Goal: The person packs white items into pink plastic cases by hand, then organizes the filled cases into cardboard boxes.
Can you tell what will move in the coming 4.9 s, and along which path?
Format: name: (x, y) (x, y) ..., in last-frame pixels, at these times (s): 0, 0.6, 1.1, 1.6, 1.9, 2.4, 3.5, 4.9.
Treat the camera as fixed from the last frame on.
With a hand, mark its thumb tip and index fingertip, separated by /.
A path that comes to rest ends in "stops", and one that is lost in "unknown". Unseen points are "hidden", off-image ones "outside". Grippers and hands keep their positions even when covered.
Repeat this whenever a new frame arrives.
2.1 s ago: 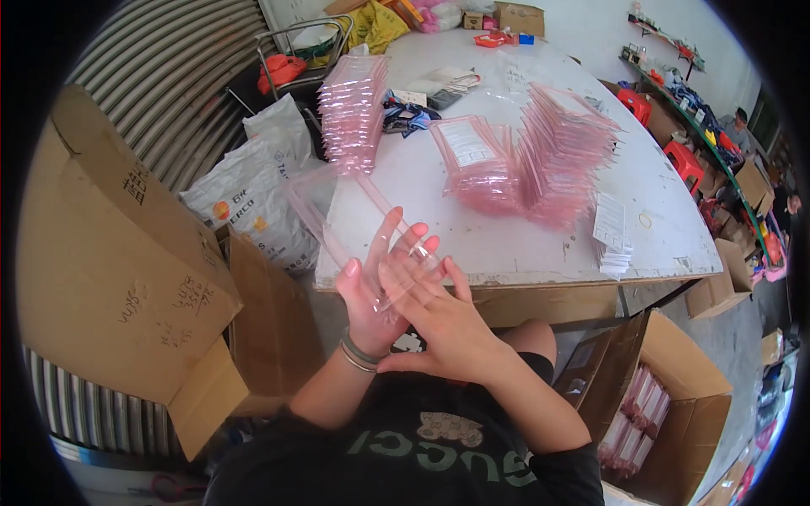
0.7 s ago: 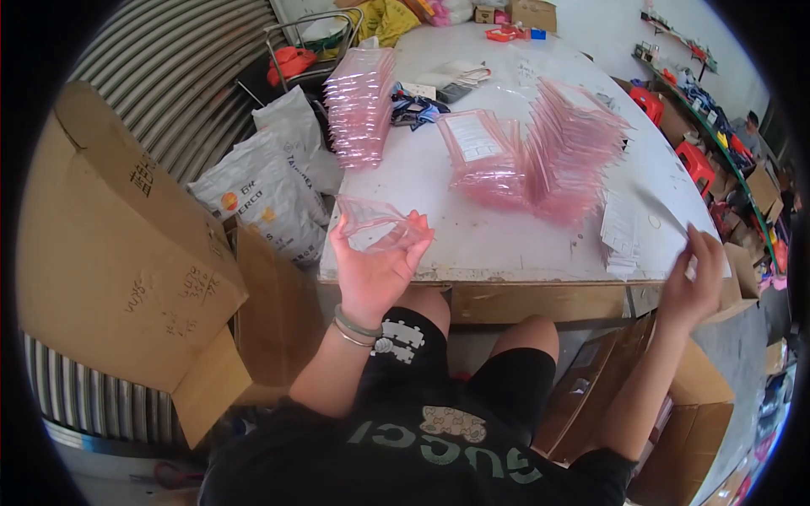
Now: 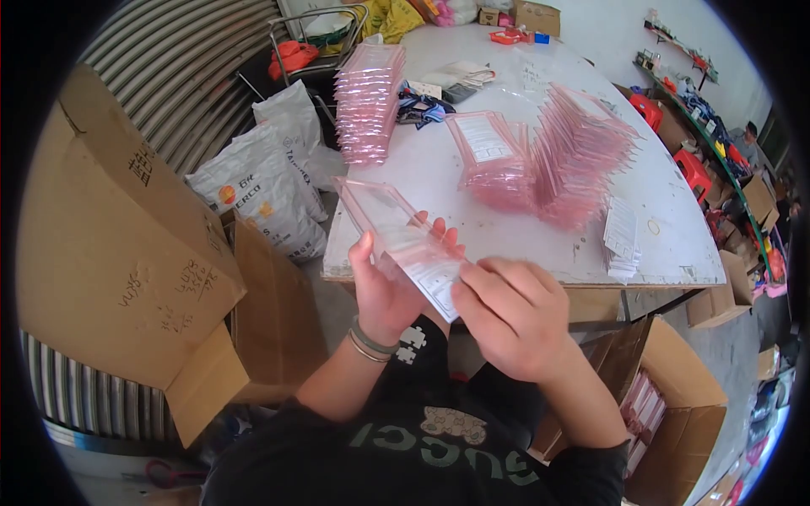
clear pink plastic case: (390, 228) (397, 242) (395, 227) (568, 68) (584, 106) stops
white printed paper insert: (428, 272) (401, 240) (400, 219) (579, 61) (589, 94) (611, 83) hidden hidden
stack of empty pink cases: (368, 104) (368, 104) (368, 104) (368, 104) (374, 96) (372, 101) (364, 108) (367, 139)
left hand: (355, 230)/(428, 214) (376, 276)/(434, 230) (368, 244)/(432, 212) (373, 68)/(342, 52) (398, 83)/(360, 61) (381, 79)/(353, 73) (342, 104)/(366, 109) (231, 167)/(321, 125)
right hand: (476, 317)/(472, 289) (441, 311)/(442, 292) (452, 314)/(437, 282) (621, 111)/(604, 78) (612, 134)/(602, 78) (512, 173)/(511, 137) (365, 65)/(405, 72) (375, 222)/(393, 147)

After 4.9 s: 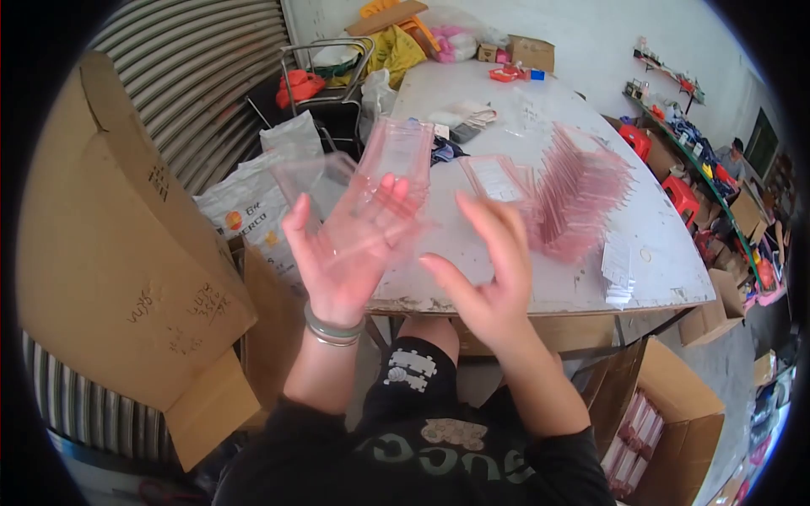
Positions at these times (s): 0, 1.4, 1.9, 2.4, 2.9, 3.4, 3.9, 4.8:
clear pink plastic case: (354, 213) (406, 289) (432, 275) (424, 272) (471, 268) (536, 311) (496, 298) (512, 298)
white printed paper insert: (619, 259) (619, 259) (619, 259) (619, 259) (619, 259) (620, 257) (628, 299) (535, 317)
left hand: (292, 196)/(373, 165) (371, 279)/(444, 235) (418, 297)/(431, 208) (464, 332)/(457, 221) (489, 287)/(486, 247) (514, 278)/(556, 305) (465, 265)/(517, 282) (481, 287)/(534, 286)
right hand: (432, 259)/(459, 198) (438, 397)/(474, 343) (452, 410)/(477, 315) (444, 408)/(457, 316) (464, 375)/(486, 312) (618, 284)/(619, 269) (688, 336)/(687, 324) (561, 368)/(569, 341)

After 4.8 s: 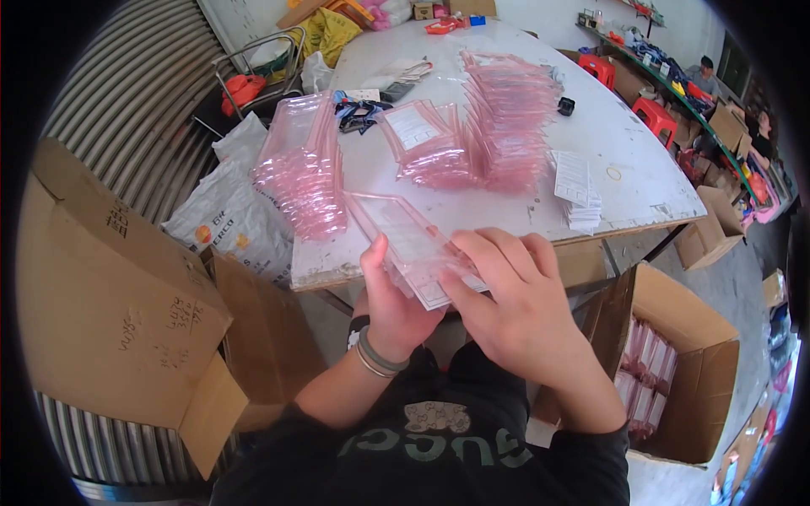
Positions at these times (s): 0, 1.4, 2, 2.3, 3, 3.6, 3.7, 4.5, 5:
clear pink plastic case: (405, 240) (482, 8) (502, 66) (499, 60) stops
white printed paper insert: (418, 256) (485, 4) (506, 59) (499, 52) hidden hidden hidden hidden hidden
clear pink plastic case: hidden hidden hidden hidden (284, 131) (268, 139) (263, 137) (203, 202) (228, 209)
left hand: (363, 236)/(431, 222) (396, 112)/(376, 123) (380, 104)/(385, 122) (416, 95)/(432, 117) (367, 262)/(376, 250) (271, 168)/(234, 148) (262, 156)/(227, 143) (167, 214)/(212, 154) (183, 222)/(252, 160)
right hand: (473, 312)/(472, 278) (524, 28)/(510, 10) (500, 72)/(512, 51) (502, 72)/(517, 45) (292, 159)/(296, 152) (279, 132)/(277, 128) (276, 142)/(276, 137) (246, 223)/(231, 198) (268, 251)/(258, 232)

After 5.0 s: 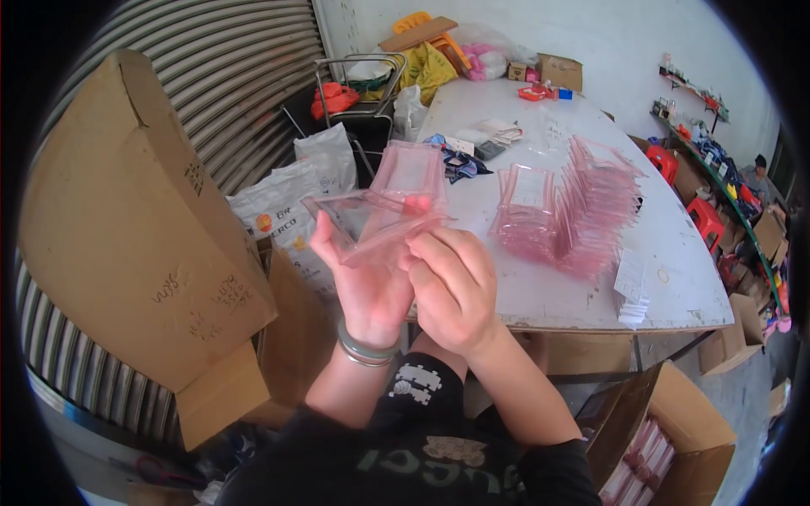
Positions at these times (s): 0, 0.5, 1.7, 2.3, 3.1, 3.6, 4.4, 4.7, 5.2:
clear pink plastic case: (373, 225) (331, 239) (405, 241) (418, 262) (499, 304) (481, 299) (480, 291) (479, 291) (492, 304)
white printed paper insert: (630, 275) (630, 275) (630, 275) (630, 275) (632, 271) (661, 282) (560, 346) (541, 360) (499, 302)
left hand: (313, 216)/(402, 187) (300, 262)/(388, 188) (363, 255)/(438, 200) (394, 278)/(446, 219) (471, 274)/(524, 290) (451, 267)/(502, 278) (442, 264)/(499, 270) (445, 265)/(511, 280) (457, 282)/(523, 283)
right hand: (404, 279)/(409, 261) (386, 354)/(393, 267) (413, 354)/(417, 267) (410, 371)/(424, 283) (622, 300)/(626, 298) (697, 327)/(703, 314) (591, 394)/(602, 359) (570, 404)/(575, 371) (535, 363)/(539, 343)

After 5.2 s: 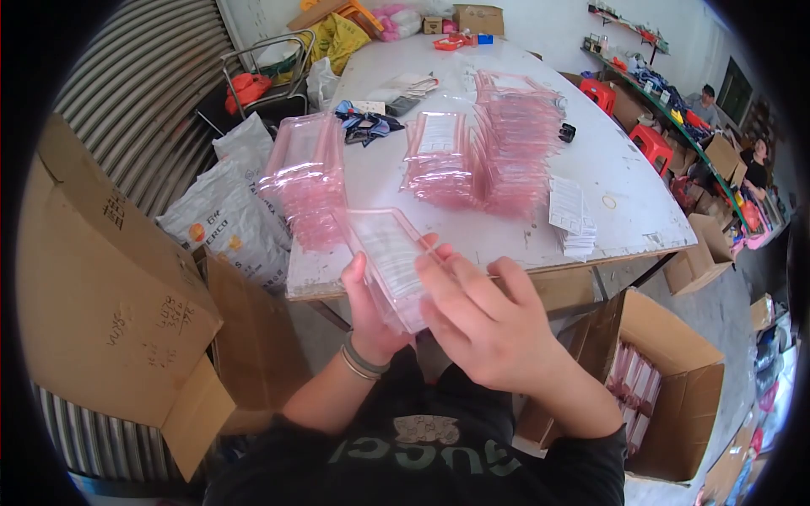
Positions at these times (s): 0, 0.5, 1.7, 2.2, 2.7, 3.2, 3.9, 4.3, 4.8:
clear pink plastic case: (395, 266) (392, 265) (510, 81) stops
clear pink plastic case: hidden hidden (306, 148) (294, 120) (285, 208) (257, 217) (268, 219) (360, 232) (413, 249)
left hand: (350, 251)/(429, 236) (352, 258)/(431, 236) (297, 154)/(274, 156) (257, 151)/(284, 121) (217, 202)/(306, 160) (222, 234)/(284, 171) (260, 247)/(298, 173) (352, 261)/(373, 181) (366, 229)/(436, 230)
right hand: (447, 326)/(445, 303) (443, 320)/(441, 297) (502, 79)/(504, 45) (314, 209)/(295, 169) (329, 262)/(303, 227) (302, 329)/(300, 247) (315, 353)/(298, 265) (386, 334)/(383, 247) (562, 226)/(568, 206)

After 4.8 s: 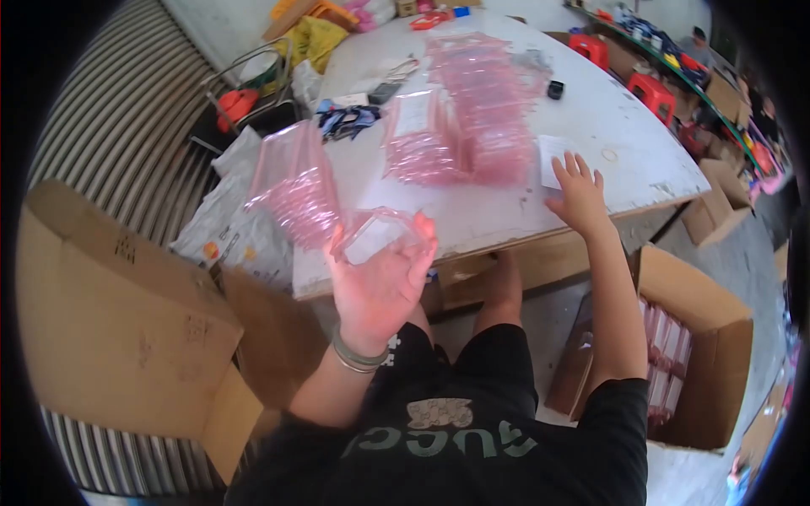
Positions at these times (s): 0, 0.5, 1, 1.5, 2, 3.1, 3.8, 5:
clear pink plastic case: (380, 237) (291, 234) (264, 242) (254, 255) (249, 259) (287, 272) (288, 263) (330, 60)
white printed paper insert: (554, 161) (613, 96) (331, 314) (259, 310) (252, 304) (283, 265) (284, 257) (338, 58)
left hand: (333, 226)/(400, 214) (240, 235)/(315, 198) (210, 252)/(280, 204) (209, 268)/(283, 205) (210, 288)/(267, 210) (280, 306)/(328, 225) (288, 306)/(339, 223) (247, 251)/(249, 195)
right hand: (554, 187)/(557, 165) (650, 179)/(661, 162) (460, 347)/(457, 335) (334, 345)/(308, 327) (328, 352)/(303, 330) (364, 316)/(350, 287) (356, 314)/(340, 281) (442, 134)/(411, 91)

